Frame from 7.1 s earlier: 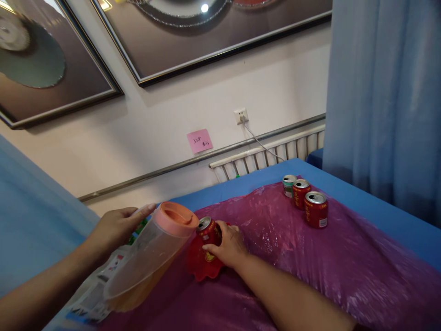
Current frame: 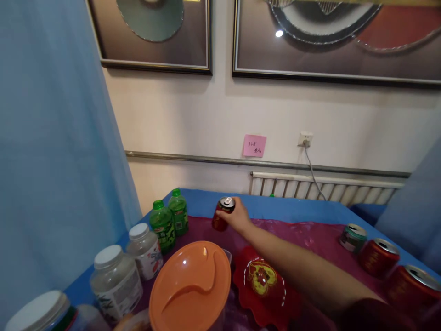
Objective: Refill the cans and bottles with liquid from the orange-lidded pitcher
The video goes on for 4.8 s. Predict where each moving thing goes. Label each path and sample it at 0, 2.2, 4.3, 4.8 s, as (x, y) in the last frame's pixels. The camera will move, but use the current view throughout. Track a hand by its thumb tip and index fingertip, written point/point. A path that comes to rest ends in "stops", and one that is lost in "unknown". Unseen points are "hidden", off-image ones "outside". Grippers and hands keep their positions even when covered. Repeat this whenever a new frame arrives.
red can with black rim: (223, 213) (285, 250) (283, 256) (282, 255)
right hand: (218, 213)/(228, 201) (282, 263)/(286, 241) (283, 277)/(286, 247) (282, 276)/(285, 246)

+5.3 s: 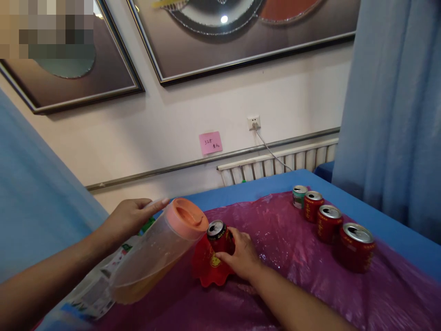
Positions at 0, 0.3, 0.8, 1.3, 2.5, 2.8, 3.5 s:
left hand: (169, 203)/(147, 220) (171, 202)/(149, 219) (173, 200)/(150, 217) (173, 199)/(155, 219) stops

